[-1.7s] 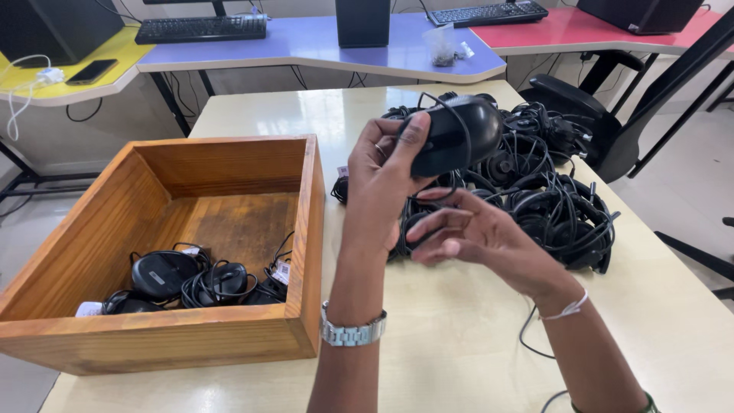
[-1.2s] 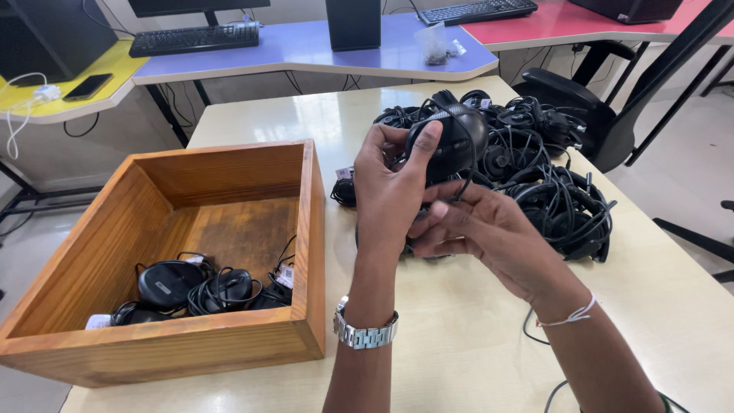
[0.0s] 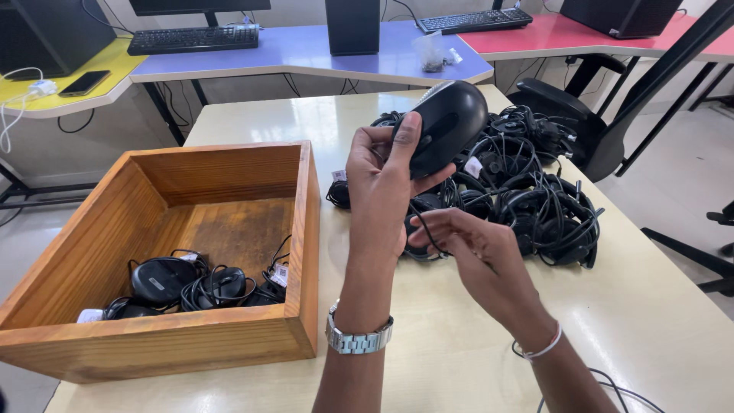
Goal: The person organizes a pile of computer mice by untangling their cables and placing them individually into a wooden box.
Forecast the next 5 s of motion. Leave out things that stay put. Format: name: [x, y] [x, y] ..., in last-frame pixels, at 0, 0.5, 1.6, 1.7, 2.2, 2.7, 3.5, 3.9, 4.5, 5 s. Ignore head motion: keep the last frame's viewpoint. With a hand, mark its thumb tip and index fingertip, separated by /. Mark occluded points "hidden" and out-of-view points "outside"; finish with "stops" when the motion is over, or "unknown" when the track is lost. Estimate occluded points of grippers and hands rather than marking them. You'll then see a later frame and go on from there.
black wired computer mouse: [442, 126] [439, 173] [459, 194] [471, 198] [472, 193] [463, 188] [465, 195] [462, 202] [413, 157] [415, 180]
left hand: [408, 119]/[405, 136] [439, 153]/[411, 160] [471, 178]/[450, 169] [479, 189]/[469, 181] [482, 207]/[469, 180] [473, 203]/[465, 166] [475, 211]/[474, 170] [462, 209]/[466, 182] [423, 160]/[406, 147] [423, 188]/[407, 163]
right hand: [442, 237]/[419, 219] [462, 218]/[467, 207] [502, 179]/[504, 170] [510, 165]/[509, 153] [505, 152]/[493, 152] [496, 147]/[485, 147] [502, 157]/[489, 155] [477, 157]/[471, 156] [424, 195]/[414, 203] [444, 206]/[457, 195]

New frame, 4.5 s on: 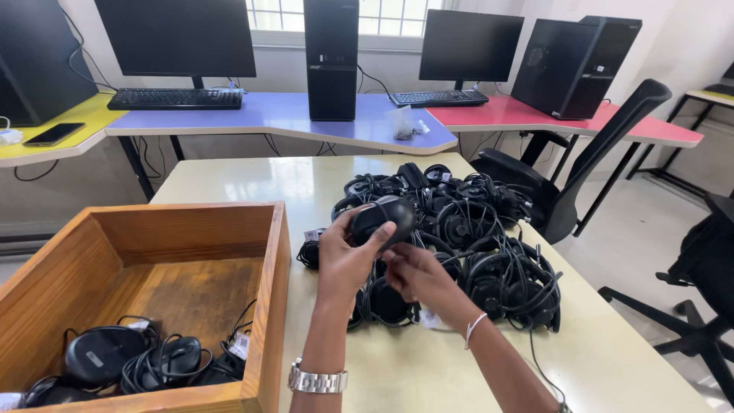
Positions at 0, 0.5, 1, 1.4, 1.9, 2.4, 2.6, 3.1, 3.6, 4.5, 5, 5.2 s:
black wired computer mouse: [382, 223] [383, 245] [435, 291] [429, 280] [407, 249] [371, 222] [380, 230] [418, 267] [442, 286] [379, 231] [443, 299] [435, 291]
left hand: [391, 227]/[375, 213] [391, 253]/[376, 228] [425, 285]/[437, 262] [440, 272]/[427, 261] [409, 251]/[399, 237] [397, 220]/[358, 208] [408, 231]/[371, 216] [437, 275]/[419, 251] [441, 290]/[441, 263] [407, 237]/[373, 213] [440, 290]/[439, 275] [432, 289]/[434, 267]
right hand: [393, 258]/[384, 265] [411, 273]/[423, 261] [432, 252]/[432, 240] [424, 231]/[425, 233] [432, 240]/[423, 238] [394, 284]/[386, 281] [410, 266]/[422, 263] [433, 259]/[439, 249] [446, 226]/[440, 227] [413, 274]/[411, 263] [448, 268]/[437, 251] [444, 253]/[434, 241]

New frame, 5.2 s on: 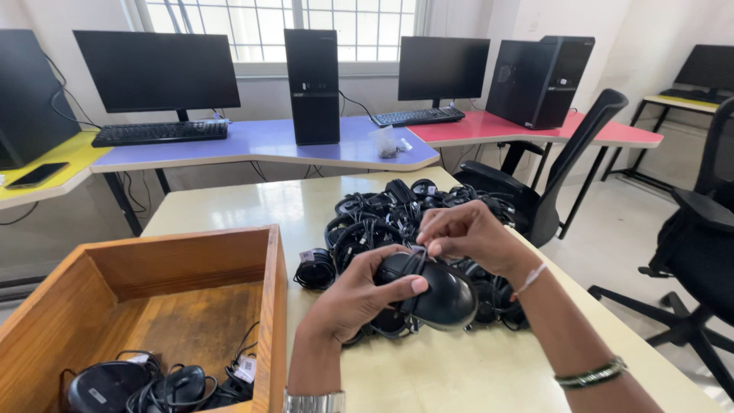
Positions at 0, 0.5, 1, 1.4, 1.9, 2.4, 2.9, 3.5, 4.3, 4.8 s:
black wired computer mouse: [427, 288] [386, 240] [335, 235] [396, 253] [408, 261] [381, 231] [337, 244] [391, 267] [372, 228] [332, 226]
left hand: [424, 285]/[425, 266] [385, 234]/[376, 222] [355, 235]/[325, 224] [384, 233]/[390, 234] [403, 258]/[402, 244] [371, 225]/[369, 221] [357, 230]/[323, 237] [383, 243]/[386, 244] [360, 227]/[358, 218] [350, 220]/[319, 212]
right hand: [433, 253]/[424, 243] [399, 256]/[397, 271] [392, 282]/[393, 278] [413, 218]/[414, 208] [412, 226]/[408, 222] [394, 235]/[397, 247] [368, 296]/[365, 279] [388, 241]/[391, 228] [389, 234]/[389, 248] [369, 275]/[373, 274]

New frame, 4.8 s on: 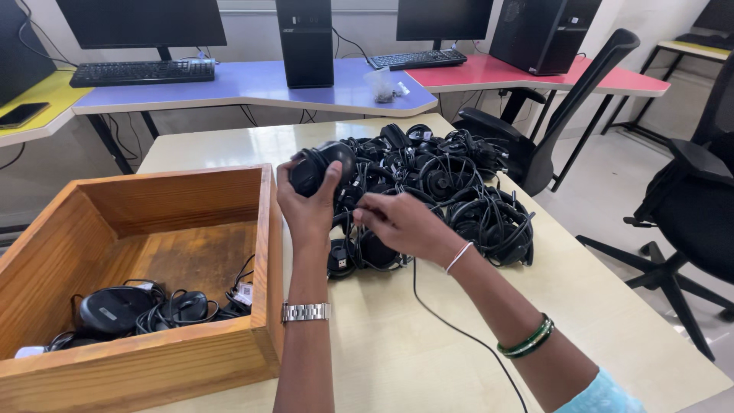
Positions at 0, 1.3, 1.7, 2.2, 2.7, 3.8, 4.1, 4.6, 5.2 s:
black wired computer mouse: [321, 170] [399, 196] [397, 191] [356, 161] [322, 189] [377, 187] [378, 187] [366, 164] [319, 169]
left hand: [339, 163]/[308, 157] [374, 180]/[396, 171] [383, 173]/[388, 166] [341, 154]/[336, 153] [338, 175]/[306, 178] [366, 173]/[364, 172] [381, 181]/[365, 174] [375, 163]/[347, 157] [346, 160]/[305, 160]
right hand: [358, 217]/[363, 217] [401, 156]/[395, 156] [412, 151]/[403, 154] [383, 198]/[369, 197] [364, 229]/[360, 217] [389, 176]/[378, 165] [390, 179]/[379, 165] [377, 196]/[370, 197] [369, 200]/[373, 197]

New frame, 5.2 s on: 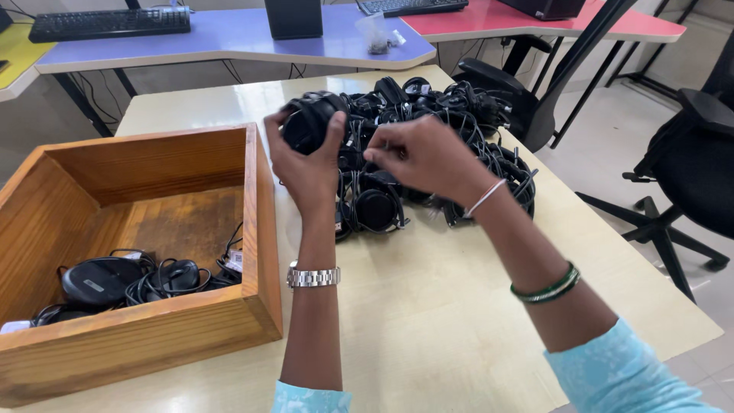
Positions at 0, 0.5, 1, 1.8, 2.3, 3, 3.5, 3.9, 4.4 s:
black wired computer mouse: [312, 124] [369, 146] [406, 159] [378, 129] [373, 122] [374, 135] [367, 144] [370, 145] [377, 140]
left hand: [342, 113]/[297, 114] [385, 145]/[366, 130] [403, 168]/[383, 133] [385, 133]/[356, 123] [377, 114]/[345, 108] [385, 130]/[363, 106] [374, 137]/[357, 112] [376, 131]/[363, 98] [362, 131]/[361, 103]
right hand: [367, 157]/[372, 155] [396, 136]/[401, 121] [409, 116]/[412, 120] [394, 151]/[388, 141] [398, 145]/[388, 136] [398, 151]/[388, 147] [408, 139]/[395, 142] [404, 153]/[394, 152] [394, 156]/[377, 165]

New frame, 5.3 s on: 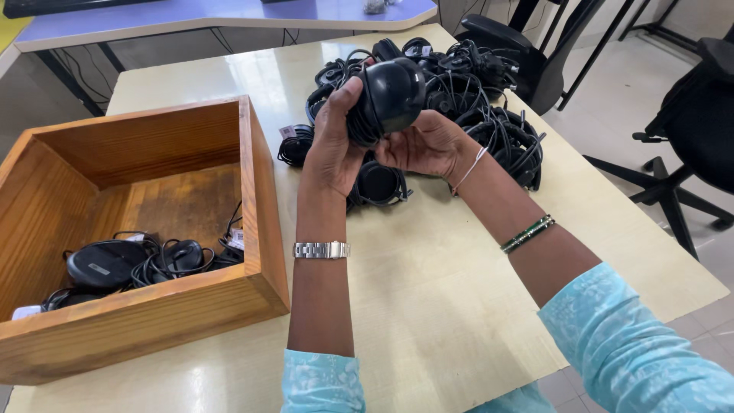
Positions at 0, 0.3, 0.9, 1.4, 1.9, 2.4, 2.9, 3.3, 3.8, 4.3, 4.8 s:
black wired computer mouse: [384, 101] [384, 94] [366, 121] [358, 130] [354, 125] [352, 122] [356, 126] [358, 126] [353, 134] [348, 140] [349, 141]
left hand: [350, 83]/[374, 79] [346, 81]/[374, 85] [376, 97]/[375, 83] [362, 104]/[373, 97] [367, 103]/[360, 90] [366, 99]/[355, 92] [366, 103]/[354, 102] [369, 106]/[373, 94] [363, 111]/[370, 105] [359, 114]/[367, 112] [358, 108]/[365, 120]
right hand: [397, 113]/[389, 118] [395, 100]/[382, 110] [391, 117]/[369, 110] [380, 131]/[367, 125] [374, 120]/[361, 119] [378, 107]/[358, 107] [381, 120]/[373, 117] [386, 118]/[371, 111] [379, 128]/[369, 124] [374, 141]/[365, 135] [381, 134]/[364, 144]

